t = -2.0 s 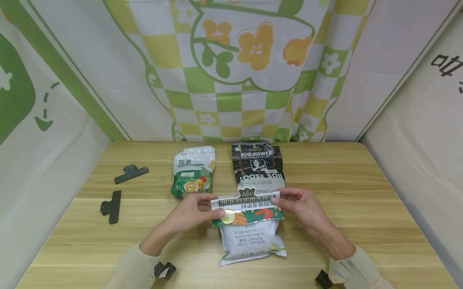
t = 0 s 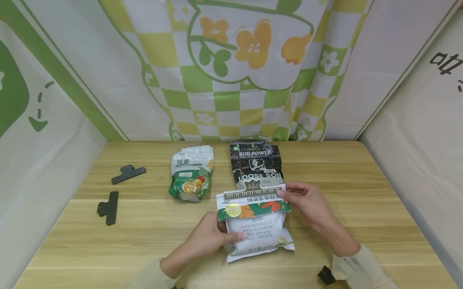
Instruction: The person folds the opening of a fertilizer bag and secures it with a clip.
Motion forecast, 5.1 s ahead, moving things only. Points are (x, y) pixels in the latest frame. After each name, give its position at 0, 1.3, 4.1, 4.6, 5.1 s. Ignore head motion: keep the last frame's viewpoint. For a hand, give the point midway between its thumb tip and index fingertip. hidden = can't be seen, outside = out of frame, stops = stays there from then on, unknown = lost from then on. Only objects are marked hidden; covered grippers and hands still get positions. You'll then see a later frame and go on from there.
white fertilizer bag with green band and piano-key clip: (255, 223) (299, 193) (326, 169) stops
left hand: (239, 227) (275, 196) (300, 168) (292, 167) (291, 164)
right hand: (271, 189) (312, 166) (328, 157) unknown

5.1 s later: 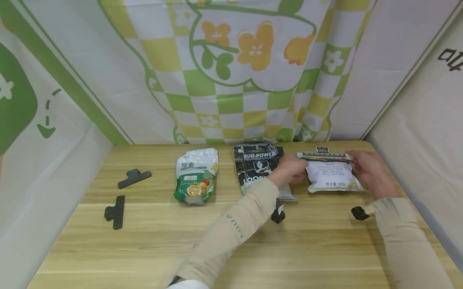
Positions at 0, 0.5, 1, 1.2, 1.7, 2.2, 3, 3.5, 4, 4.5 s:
black and white Loose Soil fertilizer bag: (260, 169) (260, 169) (260, 169) (260, 169) (260, 169) (264, 172) (265, 172) (264, 173) (265, 174) (264, 179)
left hand: (296, 166) (275, 147) (249, 150) (242, 153) (232, 163) (233, 171) (238, 177) (236, 174) (235, 171) (235, 179)
right hand: (336, 151) (335, 145) (307, 149) (299, 154) (283, 167) (277, 170) (275, 176) (275, 177) (276, 179) (274, 187)

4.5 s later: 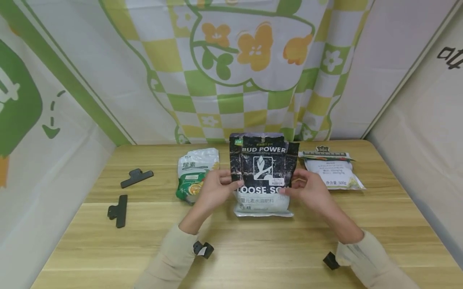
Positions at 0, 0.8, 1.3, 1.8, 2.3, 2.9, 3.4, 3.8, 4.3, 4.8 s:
black and white Loose Soil fertilizer bag: (263, 176) (263, 195) (262, 201) (261, 203) (261, 197) stops
left hand: (235, 178) (232, 198) (232, 202) (230, 205) (236, 197) (236, 183) (238, 183) (238, 183) (235, 180) (227, 184)
right hand: (275, 185) (277, 200) (277, 204) (276, 205) (273, 192) (275, 185) (273, 188) (274, 184) (276, 181) (281, 182)

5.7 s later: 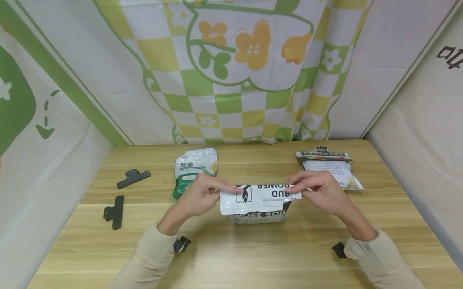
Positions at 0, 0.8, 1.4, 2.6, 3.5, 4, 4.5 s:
black and white Loose Soil fertilizer bag: (260, 204) (258, 203) (258, 204) (254, 205) (252, 214) stops
left hand: (223, 191) (231, 195) (230, 192) (226, 188) (217, 190) (217, 189) (212, 188)
right hand: (287, 189) (279, 191) (279, 187) (280, 188) (277, 190) stops

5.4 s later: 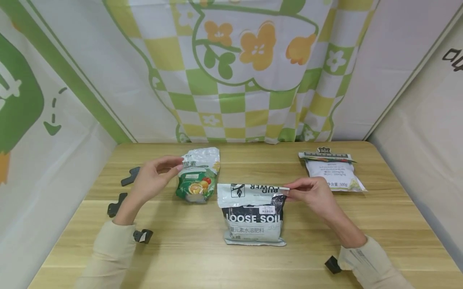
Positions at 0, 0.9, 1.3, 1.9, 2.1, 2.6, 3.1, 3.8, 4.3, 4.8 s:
black bag clip: (132, 176) (132, 176) (132, 176) (132, 176) (138, 175) (137, 176) (137, 172) (153, 160) (163, 155) (181, 151)
left hand: (178, 163) (149, 153) (143, 157) (141, 163) (138, 169) (135, 173) (135, 166) (151, 155) (161, 150) (178, 151)

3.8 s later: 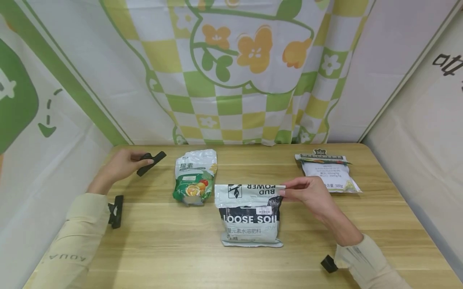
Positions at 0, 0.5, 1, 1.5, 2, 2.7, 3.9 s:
black bag clip: (150, 162) (161, 157) (179, 153) (197, 157) (221, 164) (245, 175) (251, 182)
left hand: (148, 157) (158, 152) (175, 153) (192, 157) (215, 165) (237, 174) (245, 181)

